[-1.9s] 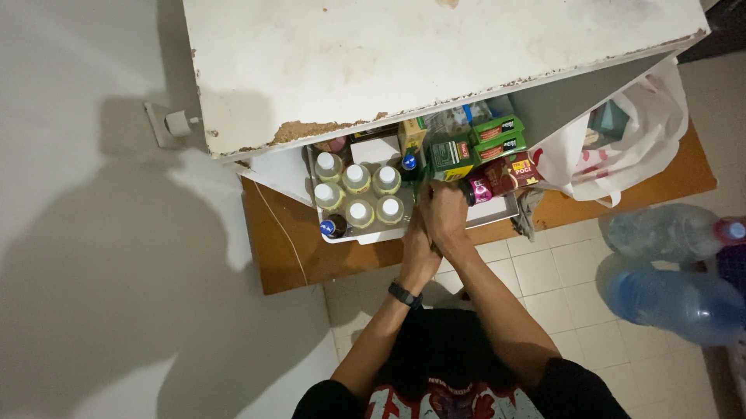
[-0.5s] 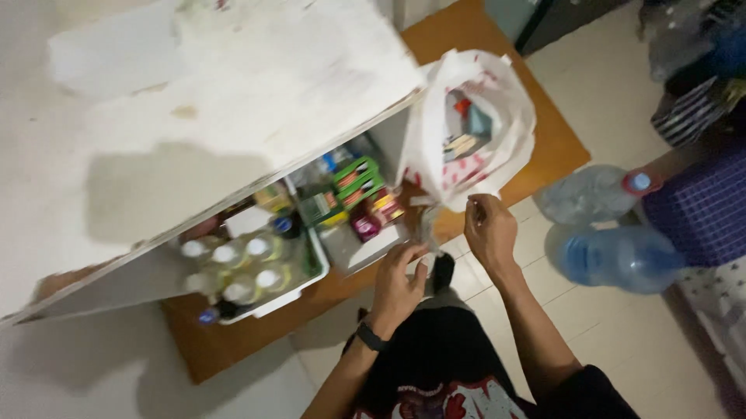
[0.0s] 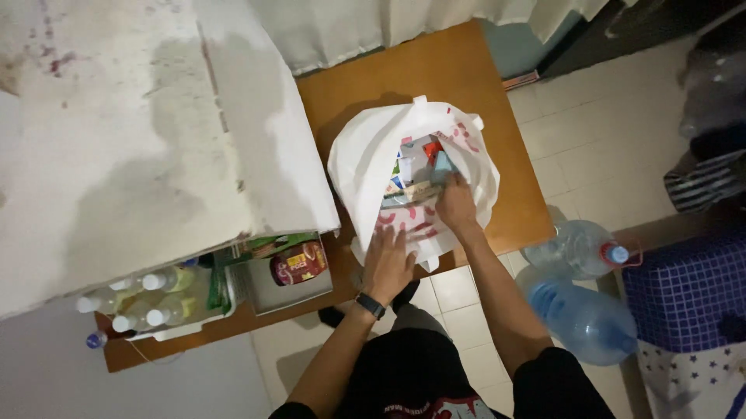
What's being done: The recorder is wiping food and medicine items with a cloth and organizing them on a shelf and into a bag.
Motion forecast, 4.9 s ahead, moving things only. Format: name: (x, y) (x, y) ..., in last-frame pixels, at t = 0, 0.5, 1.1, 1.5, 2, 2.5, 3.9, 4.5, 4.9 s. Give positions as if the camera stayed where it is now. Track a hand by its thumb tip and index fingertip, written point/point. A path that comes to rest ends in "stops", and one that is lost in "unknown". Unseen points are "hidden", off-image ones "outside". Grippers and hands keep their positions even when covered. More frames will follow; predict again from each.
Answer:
light blue box: (443, 168) (446, 158) (421, 212) (345, 279) (283, 349) (289, 342) (283, 345) (289, 366) (274, 344)
small grey cloth: hidden hidden hidden hidden (380, 264) (270, 349) (297, 326) (280, 336) (305, 335)
left hand: (414, 252)/(400, 225) (415, 233)/(395, 210) (408, 226)/(395, 203) (335, 297)/(319, 256) (225, 381)/(248, 329) (206, 380)/(250, 349) (211, 397)/(243, 367) outside/(258, 382) (228, 399)/(223, 374)
right hand: (444, 194)/(443, 178) (430, 178)/(449, 149) (421, 233)/(443, 203) (385, 292)/(386, 273) (352, 295)/(352, 280) outside outside/(240, 388) (236, 416)/(223, 399) (238, 405)/(238, 379)

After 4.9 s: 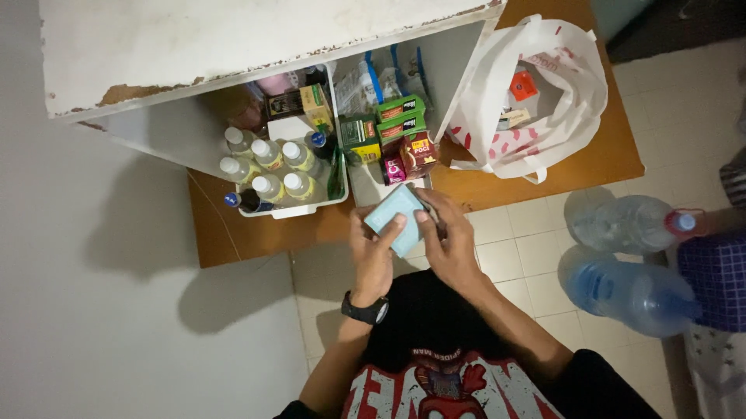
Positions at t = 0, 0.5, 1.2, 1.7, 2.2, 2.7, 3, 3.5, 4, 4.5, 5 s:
light blue box: (397, 219) (406, 222) (401, 244) (384, 223) (391, 224) (371, 212) (392, 223) (416, 253) (410, 244) (393, 212) (414, 251)
small grey cloth: (429, 209) (432, 199) (390, 216) (402, 226) (410, 217) (387, 245) (419, 214) (405, 221) (406, 230) (397, 243) (424, 203)
left hand: (399, 218)/(383, 209) (411, 222)/(400, 192) (384, 217)/(416, 213) (369, 219)/(391, 204) (382, 222)/(408, 203) (350, 201)/(395, 200) (383, 217)/(385, 199) (426, 253)/(399, 201) (437, 262)/(385, 187) (366, 207)/(390, 193) (420, 236)/(414, 214)
right hand: (419, 215)/(418, 193) (430, 198)/(427, 190) (412, 239)/(393, 227) (413, 244)/(408, 215) (416, 233)/(415, 208) (418, 264)/(391, 245) (449, 232)/(431, 211) (435, 233)/(417, 218) (405, 244)/(399, 207) (401, 259)/(389, 217) (425, 223)/(418, 214)

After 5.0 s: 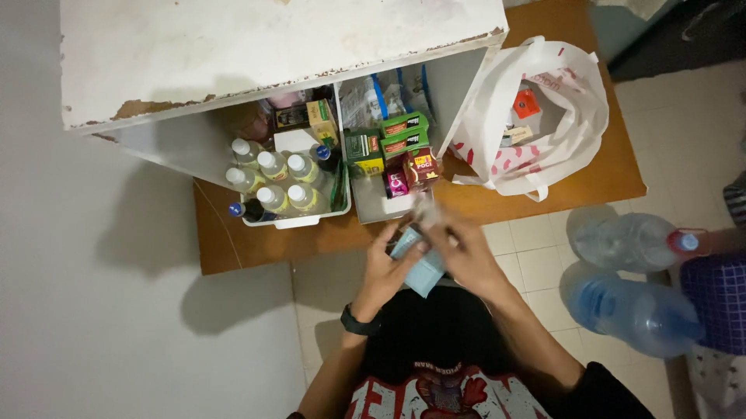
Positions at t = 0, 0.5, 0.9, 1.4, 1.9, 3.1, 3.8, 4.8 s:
light blue box: (417, 261) (405, 245) (411, 224) (408, 250) (417, 244) (430, 230) (359, 240) (270, 176)
small grey cloth: (428, 214) (433, 228) (455, 223) (421, 228) (427, 218) (464, 205) (452, 204) (452, 204)
white plastic tray of bottles and groceries: (288, 163) (288, 163) (288, 163) (288, 163) (288, 163) (288, 163) (288, 163) (312, 173)
left hand: (424, 247)/(419, 225) (411, 235)/(393, 204) (408, 227)/(393, 206) (425, 246)/(414, 216) (386, 229)/(405, 202) (409, 222)/(431, 212) (350, 242)/(357, 229) (305, 216)/(315, 214)
right hand: (429, 233)/(422, 224) (430, 242)/(419, 227) (439, 231)/(435, 226) (420, 237)/(411, 217) (435, 226)/(426, 204) (467, 209)/(466, 191) (382, 248)/(379, 224) (304, 187)/(313, 165)

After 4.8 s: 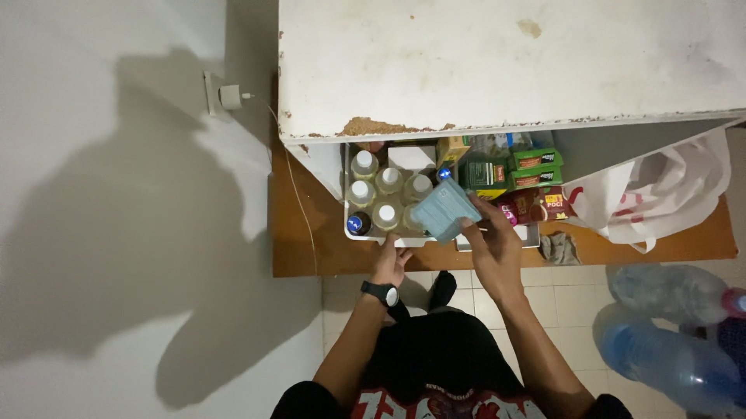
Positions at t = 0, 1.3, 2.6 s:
light blue box: (445, 211) (400, 164) (400, 145)
left hand: (394, 232)/(401, 230) (396, 258)/(391, 265) (393, 235)/(403, 238)
right hand: (466, 222)/(471, 198) (408, 185)/(409, 155) (416, 241)/(412, 218)

